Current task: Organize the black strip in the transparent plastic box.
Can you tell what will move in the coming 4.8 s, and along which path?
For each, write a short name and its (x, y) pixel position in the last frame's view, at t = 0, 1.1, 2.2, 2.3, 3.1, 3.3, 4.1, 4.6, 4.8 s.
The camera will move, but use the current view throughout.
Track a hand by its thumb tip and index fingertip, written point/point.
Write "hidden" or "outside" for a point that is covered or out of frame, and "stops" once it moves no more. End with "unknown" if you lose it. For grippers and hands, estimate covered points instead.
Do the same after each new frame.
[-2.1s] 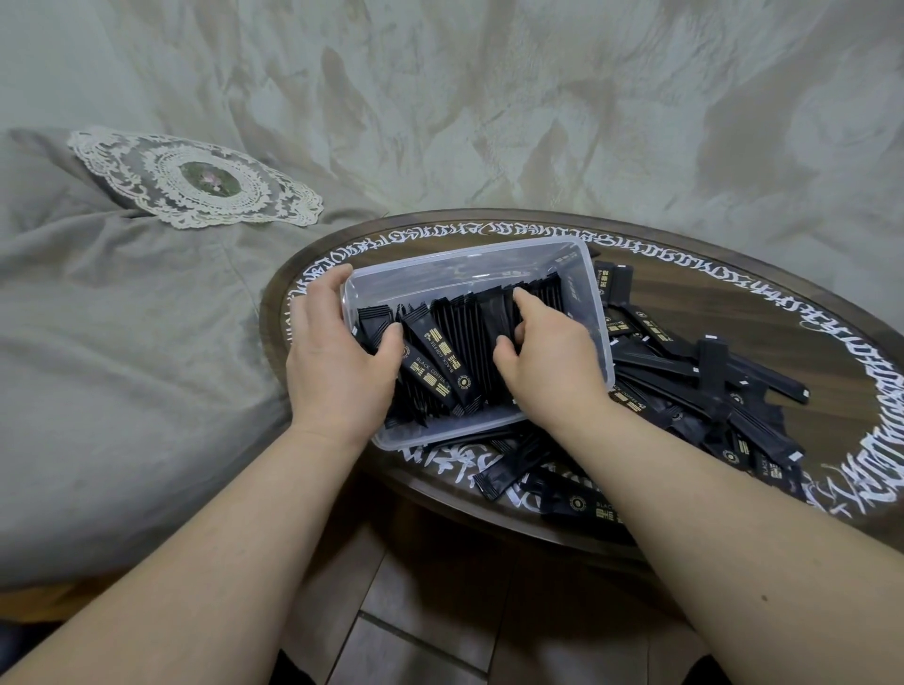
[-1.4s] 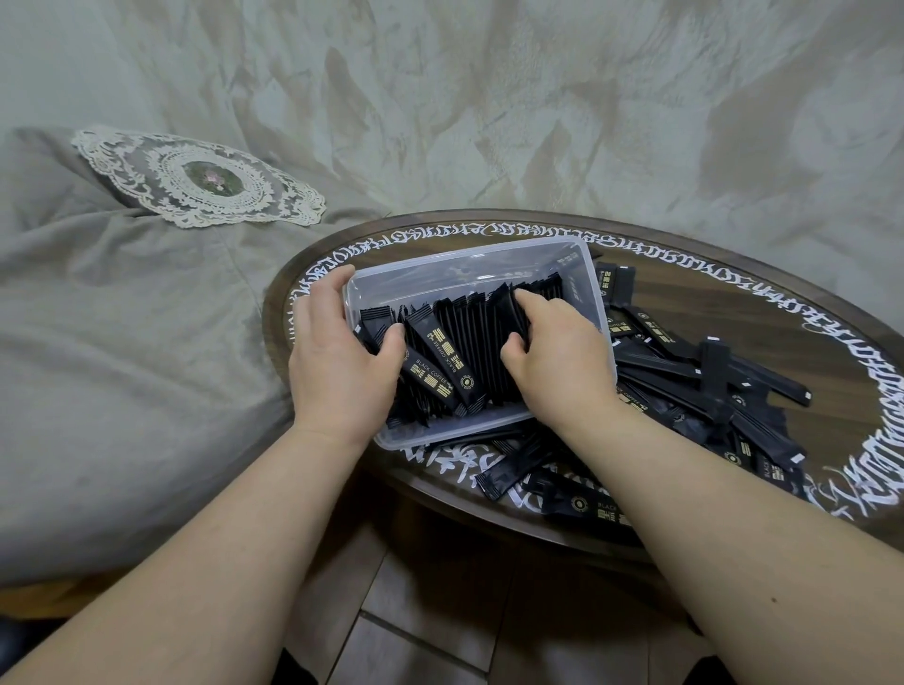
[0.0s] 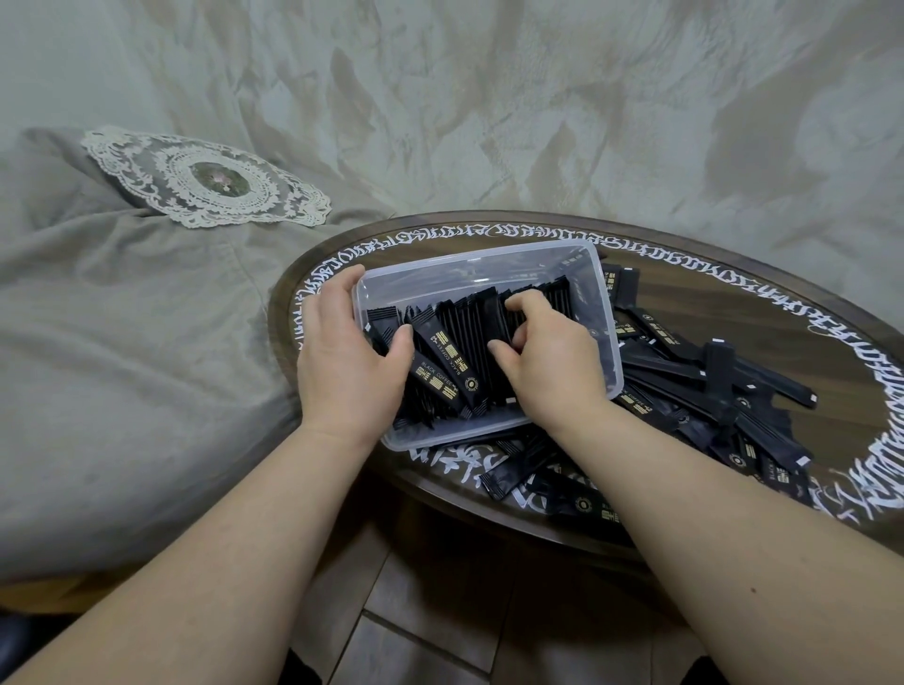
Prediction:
black strip sachet: (499, 336) (515, 339) (522, 344) (520, 344) (501, 347) (507, 348) hidden hidden hidden
black strip sachet: (451, 357) (451, 357) (451, 357) (451, 357) (451, 357) (451, 357) (445, 362) (505, 332) (508, 337)
right hand: (492, 335)/(503, 302) (502, 340)/(520, 342) (521, 349)/(550, 344) (518, 351)/(544, 347) (495, 350)/(509, 352) (502, 353)/(514, 365) (444, 381)/(474, 359) (509, 345)/(510, 354) (512, 350)/(513, 353)

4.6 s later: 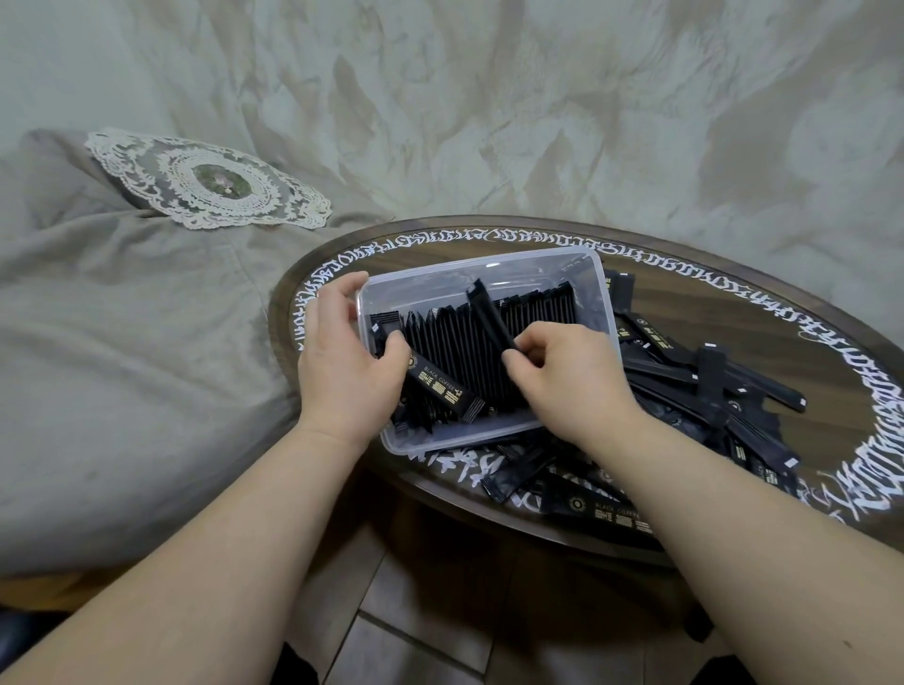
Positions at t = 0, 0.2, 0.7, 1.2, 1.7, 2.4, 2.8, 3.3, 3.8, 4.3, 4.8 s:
black strip sachet: (501, 333) (504, 339) (502, 338) (491, 349) (484, 353) hidden hidden hidden hidden hidden hidden
black strip sachet: (435, 383) (435, 383) (435, 383) (435, 383) (435, 383) (468, 365) (521, 346) (489, 360) (484, 370) stops
right hand: (505, 347)/(506, 355) (508, 351)/(510, 355) (506, 349)/(510, 354) (490, 355)/(502, 365) (487, 350)/(495, 360) (466, 362)/(471, 369) (514, 349)/(520, 357) (493, 360)/(498, 367) (489, 361)/(494, 375) (479, 366)/(488, 382) (480, 381)/(497, 383)

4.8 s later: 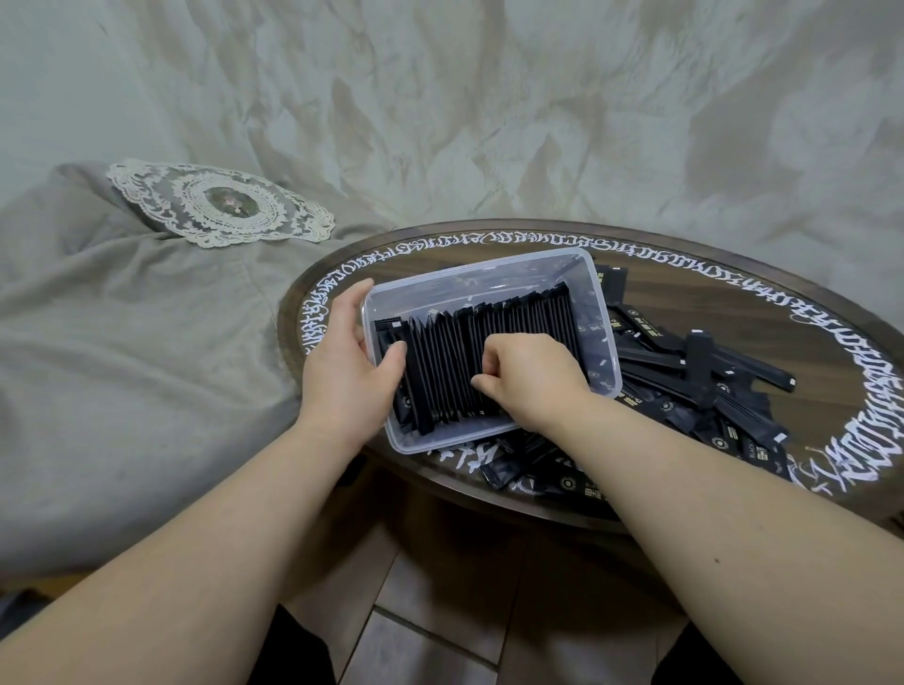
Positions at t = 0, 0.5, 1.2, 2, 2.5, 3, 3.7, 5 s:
black strip sachet: (411, 374) (411, 374) (411, 374) (413, 375) (496, 337) (504, 348) (493, 353) (497, 362)
left hand: (399, 340)/(370, 276) (395, 339)/(366, 277) (399, 340)/(374, 276) (384, 340)/(369, 282) (379, 340)/(368, 280) (378, 340)/(370, 280) (383, 344)/(379, 284) (385, 344)/(381, 281)
right hand: (474, 374)/(489, 375) (477, 363)/(483, 305) (482, 371)/(485, 286) (387, 384)/(434, 366) (498, 333)/(508, 353) (506, 341)/(516, 355) (493, 339)/(509, 353) (493, 362)/(510, 382)

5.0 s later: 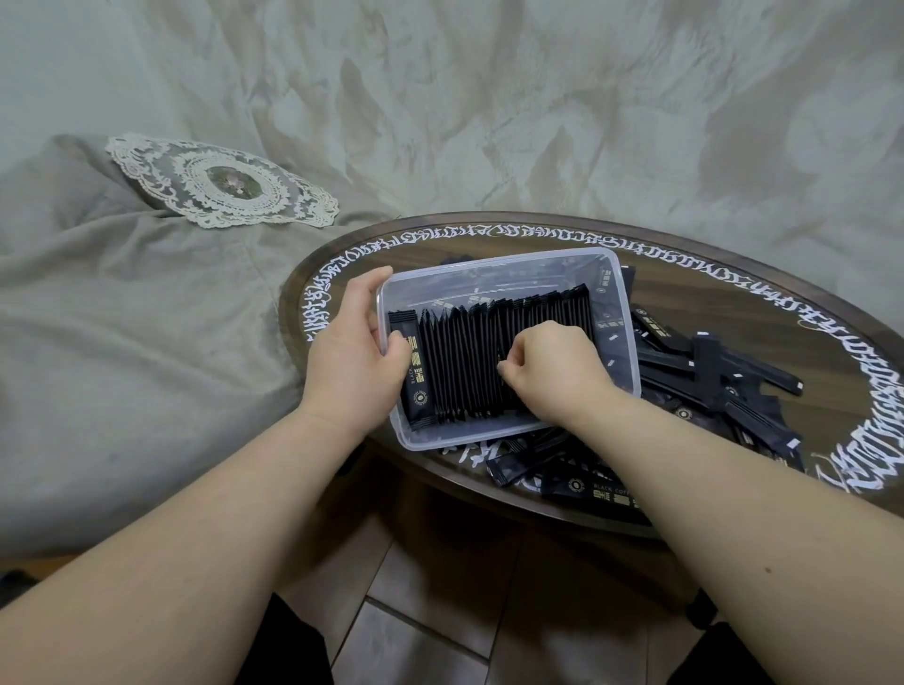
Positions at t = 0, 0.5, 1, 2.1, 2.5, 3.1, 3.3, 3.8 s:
black strip sachet: (412, 369) (412, 369) (412, 369) (424, 364) (548, 326) (495, 343) (502, 309) (504, 345)
left hand: (392, 332)/(390, 268) (389, 333)/(383, 269) (390, 332)/(384, 268) (387, 312)/(378, 271) stops
right hand: (500, 356)/(516, 376) (503, 357)/(512, 372) (500, 385)/(510, 290) (420, 370)/(446, 369) (549, 328)/(566, 352) (494, 339)/(505, 359) (507, 309)/(504, 322) (496, 322)/(498, 286)

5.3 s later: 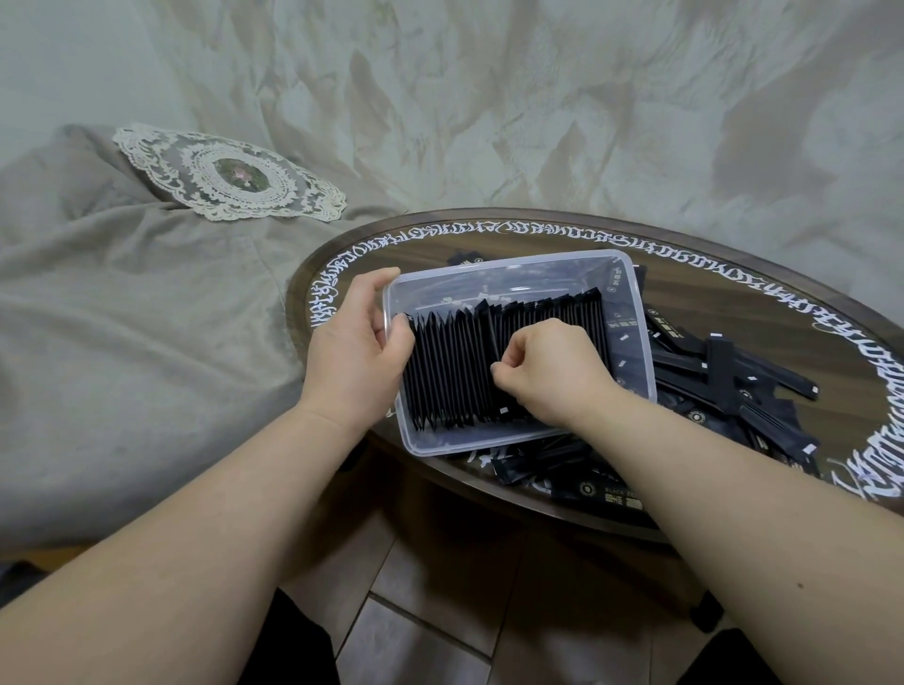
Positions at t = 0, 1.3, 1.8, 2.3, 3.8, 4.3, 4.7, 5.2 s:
left hand: (396, 314)/(398, 269) (396, 318)/(396, 274) (401, 319)/(404, 272) (411, 314)/(422, 284) (396, 309)/(406, 283) (402, 313)/(413, 282) stops
right hand: (496, 361)/(507, 378) (488, 374)/(498, 315) (488, 378)/(488, 289) (480, 400)/(491, 292) (434, 384)/(451, 280) (498, 379)/(522, 283) (518, 334)/(519, 289) (507, 359)/(516, 282)

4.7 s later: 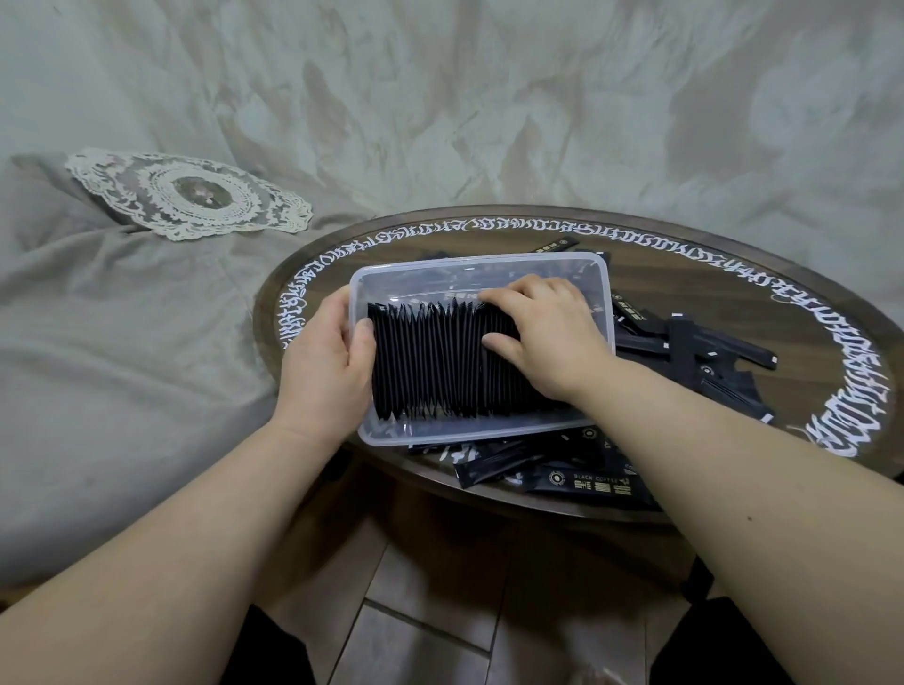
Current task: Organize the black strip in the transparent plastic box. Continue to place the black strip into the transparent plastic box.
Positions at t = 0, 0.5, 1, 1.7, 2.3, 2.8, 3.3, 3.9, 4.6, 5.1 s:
transparent plastic box: (482, 349) (480, 347) (477, 347) (464, 341) (462, 338) (463, 339) (452, 315) (370, 273) (354, 226) (382, 244)
pile of black sachets: (644, 386) (644, 386) (644, 386) (644, 386) (644, 386) (644, 386) (644, 386) (644, 386) (518, 329) (545, 360)
left hand: (361, 317)/(369, 290) (359, 318)/(370, 293) (354, 315)/(359, 294) (343, 312)/(353, 299) (340, 312)/(346, 295) (343, 310)/(353, 295) (339, 329)/(340, 282) (287, 303)/(297, 294) (301, 243)/(308, 258) (314, 251)/(330, 261)
right hand: (480, 329)/(479, 285) (471, 355)/(475, 278) (464, 390)/(477, 275) (467, 377)/(464, 309) (466, 380)/(463, 319) (459, 380)/(463, 319) (463, 341)/(463, 285) (456, 374)/(479, 302) (403, 293)/(417, 265) (432, 332)/(436, 306)

